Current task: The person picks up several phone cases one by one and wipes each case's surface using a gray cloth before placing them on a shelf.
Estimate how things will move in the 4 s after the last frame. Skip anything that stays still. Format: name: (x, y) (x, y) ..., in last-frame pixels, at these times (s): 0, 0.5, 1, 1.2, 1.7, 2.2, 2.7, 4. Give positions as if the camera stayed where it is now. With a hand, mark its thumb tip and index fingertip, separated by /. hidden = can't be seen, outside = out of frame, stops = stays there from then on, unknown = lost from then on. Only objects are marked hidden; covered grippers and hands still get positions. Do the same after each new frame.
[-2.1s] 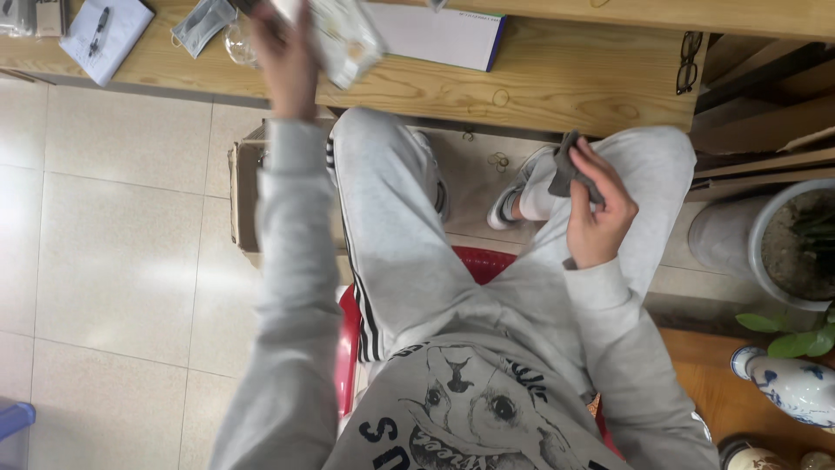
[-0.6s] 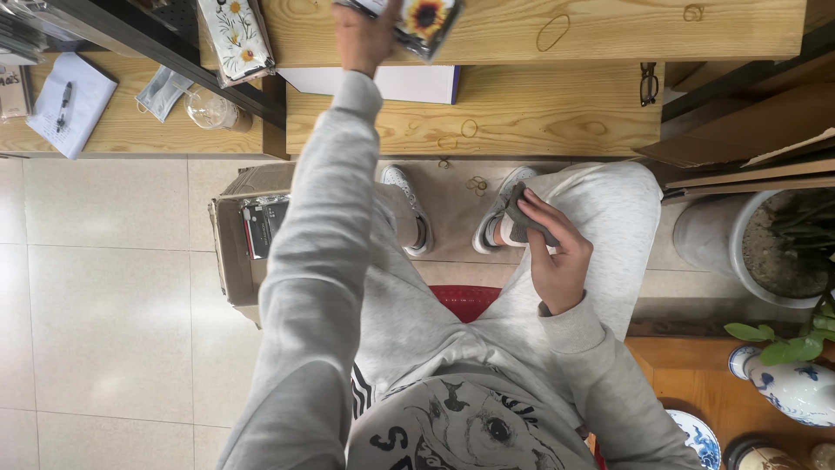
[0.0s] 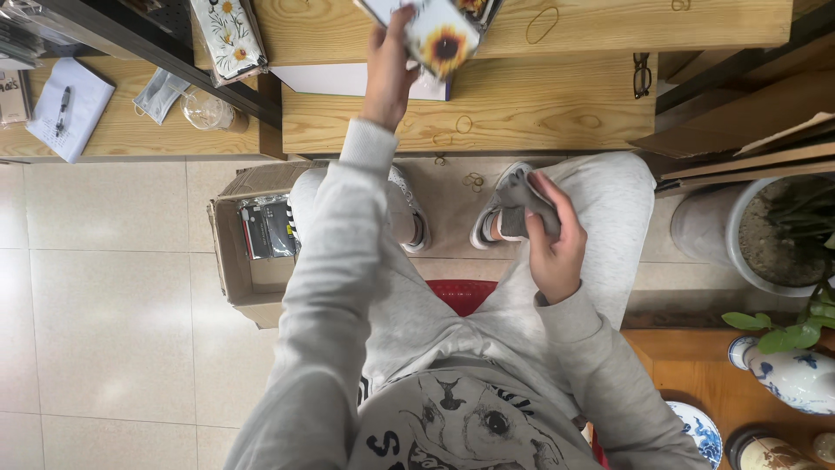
sunflower LOVE phone case: (425, 25) (427, 288) (427, 353) (408, 328) (406, 336) (433, 387) (408, 352) (426, 352)
gray cloth: (524, 205) (538, 219) (454, 291) (433, 301) (431, 302) (468, 269) (433, 301) (435, 304)
left hand: (413, 14)/(410, 17) (412, 199)/(445, 189) (414, 231)/(442, 213) (401, 223)/(422, 201) (391, 219)/(414, 198) (426, 237)/(466, 229) (393, 225)/(429, 214) (428, 234)/(448, 206)
right hand: (533, 212)/(535, 182) (548, 210)/(553, 206) (461, 292)/(436, 284) (448, 311)/(417, 302) (436, 321)/(417, 304) (477, 279)/(465, 261) (438, 320)/(418, 308) (434, 316)/(417, 315)

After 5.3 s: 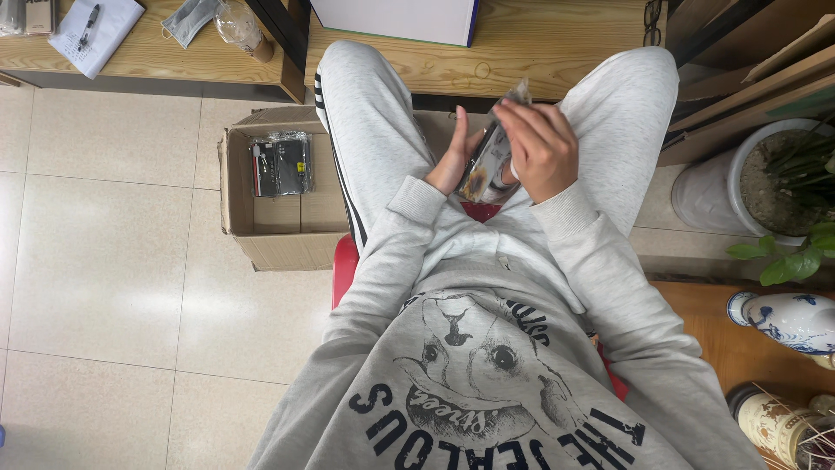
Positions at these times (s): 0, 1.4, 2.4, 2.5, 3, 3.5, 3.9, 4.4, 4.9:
sunflower LOVE phone case: (492, 151) (489, 139) (490, 136) (483, 131) (455, 113) (487, 135) (447, 112) (477, 125) (461, 118)
gray cloth: hidden (533, 129) (531, 131) (523, 134) (498, 154) (526, 133) (497, 155) (521, 129) (480, 132)
left hand: (466, 120)/(469, 108) (485, 112)/(491, 105) (468, 108)/(491, 114) (462, 103)/(487, 108) (427, 93)/(460, 93) (466, 107)/(488, 109) (421, 91)/(452, 91) (457, 93)/(486, 97) (441, 99)/(475, 98)
right hand: (504, 120)/(491, 109) (535, 105)/(528, 96) (537, 106)/(530, 97) (525, 113)/(519, 104) (495, 137)/(484, 130) (530, 111)/(523, 101) (491, 140)/(480, 135) (526, 115)/(520, 102) (470, 155)/(461, 147)

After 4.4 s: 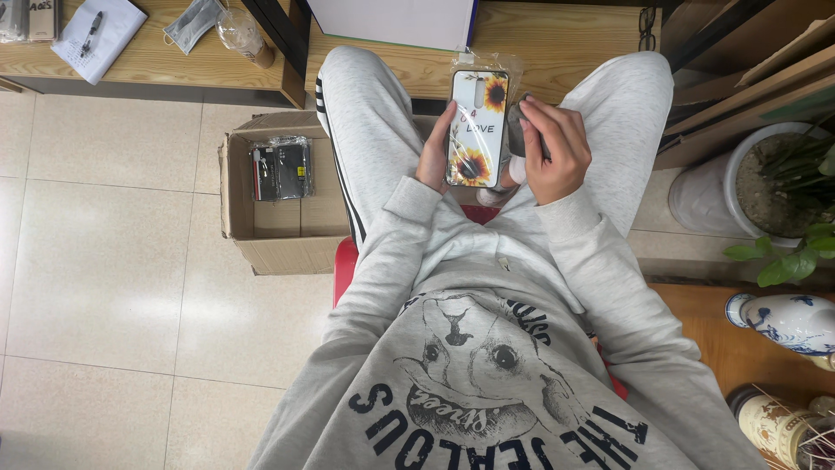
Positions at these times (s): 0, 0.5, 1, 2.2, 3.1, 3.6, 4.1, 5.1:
sunflower LOVE phone case: (476, 128) (460, 121) (470, 126) (485, 139) (466, 116) (480, 127) (487, 139) (489, 144)
gray cloth: (519, 131) (479, 134) (485, 132) (503, 141) (488, 142) (497, 140) (511, 133) (517, 137)
left hand: (456, 96)/(485, 101) (440, 102)/(473, 101) (447, 102)/(478, 101) (485, 127)/(498, 93) (452, 100)/(479, 91) (473, 109)/(483, 110) (483, 109)/(496, 108) (490, 119)/(498, 115)
right hand: (524, 117)/(518, 104) (470, 157)/(460, 149) (483, 141)/(474, 131) (507, 122)/(502, 111) (486, 144)/(478, 139) (497, 135)/(488, 129) (513, 121)/(507, 113) (522, 111)/(519, 106)

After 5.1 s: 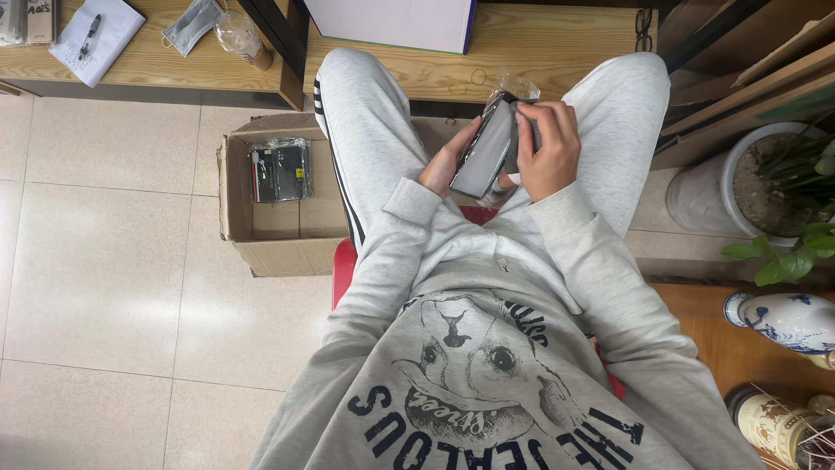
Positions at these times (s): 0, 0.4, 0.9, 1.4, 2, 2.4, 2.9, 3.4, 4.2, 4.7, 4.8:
sunflower LOVE phone case: (488, 145) (488, 148) (475, 123) (485, 133) (488, 135) (499, 147) (489, 140) (460, 116) (480, 131) (488, 136) (490, 143)
gray cloth: (515, 138) (515, 145) (480, 182) (501, 154) (502, 155) (547, 129) (536, 130) (505, 155) (522, 139) (517, 136) (530, 132)
left hand: (489, 120)/(497, 116) (484, 120)/(494, 119) (459, 107)/(474, 105) (485, 123)/(499, 110) (485, 124)/(499, 112) (499, 134)/(517, 122) (483, 118)/(496, 107) (438, 96)/(456, 99) (461, 105)/(477, 104) (477, 115)/(486, 113) (488, 122)/(497, 122)
right hand: (521, 112)/(517, 108) (499, 127)/(496, 124) (459, 169)/(452, 169) (494, 133)/(491, 124) (493, 132)/(490, 126) (542, 102)/(542, 98) (536, 102)/(536, 100) (489, 139)/(487, 136) (520, 118)/(519, 115) (516, 117)/(514, 112) (527, 109)/(524, 104)

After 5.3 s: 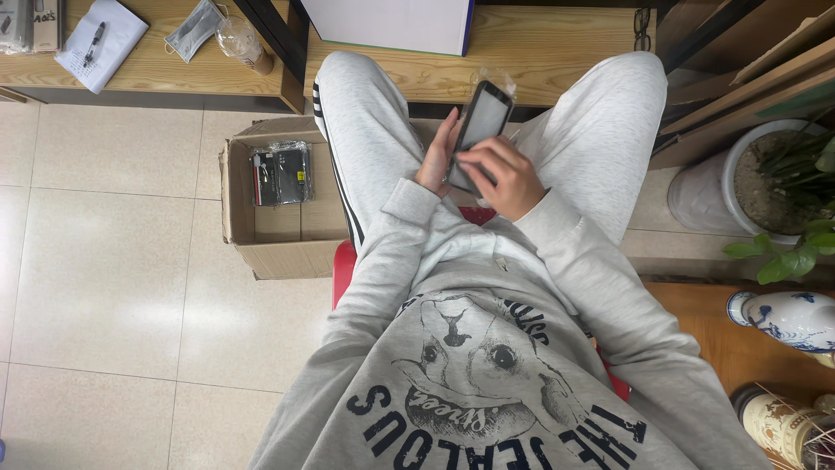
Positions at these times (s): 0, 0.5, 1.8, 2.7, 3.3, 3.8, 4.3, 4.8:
sunflower LOVE phone case: (479, 136) (464, 125) (446, 127) (475, 137) (483, 146) (469, 134) (479, 142) (473, 139)
gray cloth: (476, 174) (498, 153) (496, 158) (506, 147) (519, 136) (497, 145) (512, 137) (504, 150)
left hand: (459, 109)/(480, 109) (465, 113)/(459, 95) (456, 106)/(440, 95) (471, 96)/(474, 101) (484, 115)/(498, 111) (461, 105)/(475, 100) (476, 107)/(493, 119) (461, 108)/(479, 115)
right hand: (466, 160)/(458, 156) (496, 134)/(492, 127) (482, 144)/(476, 141) (502, 128)/(498, 123) (520, 115)/(517, 111) (492, 136)/(486, 133) (514, 118)/(510, 113) (500, 128)/(496, 126)

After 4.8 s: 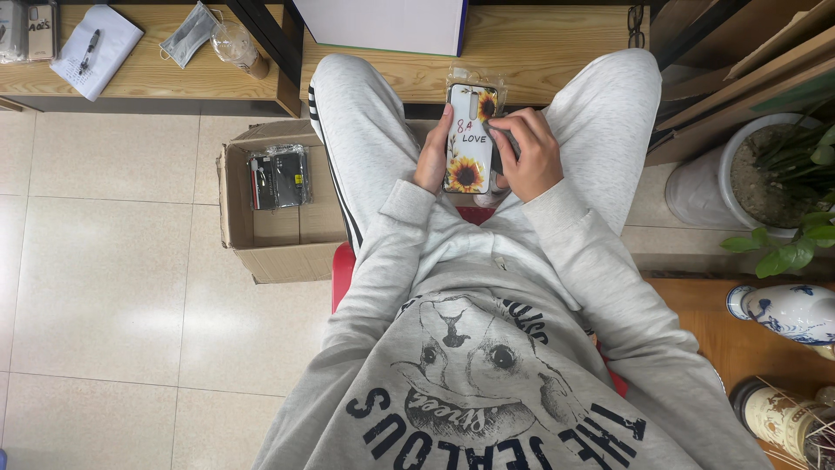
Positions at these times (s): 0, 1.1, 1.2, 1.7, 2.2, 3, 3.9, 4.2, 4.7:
sunflower LOVE phone case: (470, 138) (485, 152) (484, 154) (486, 158) (482, 153) (483, 158) (460, 130) (473, 140) (449, 124)
gray cloth: (501, 149) (524, 134) (519, 135) (524, 133) (519, 135) (510, 138) (494, 155) (506, 142) (488, 154)
left hand: (457, 108)/(475, 115) (484, 124)/(500, 129) (486, 126)/(500, 132) (486, 129)/(500, 131) (453, 113)/(466, 115) (463, 120)/(497, 132) (445, 97)/(456, 96) (470, 104)/(480, 100) (441, 92)/(451, 86)
right hand: (497, 127)/(493, 125) (514, 115)/(511, 111) (508, 118)/(505, 113) (513, 113)/(510, 109) (474, 144)/(468, 139) (500, 121)/(495, 115) (489, 135)/(482, 131) (505, 122)/(500, 115) (485, 139)/(478, 135)

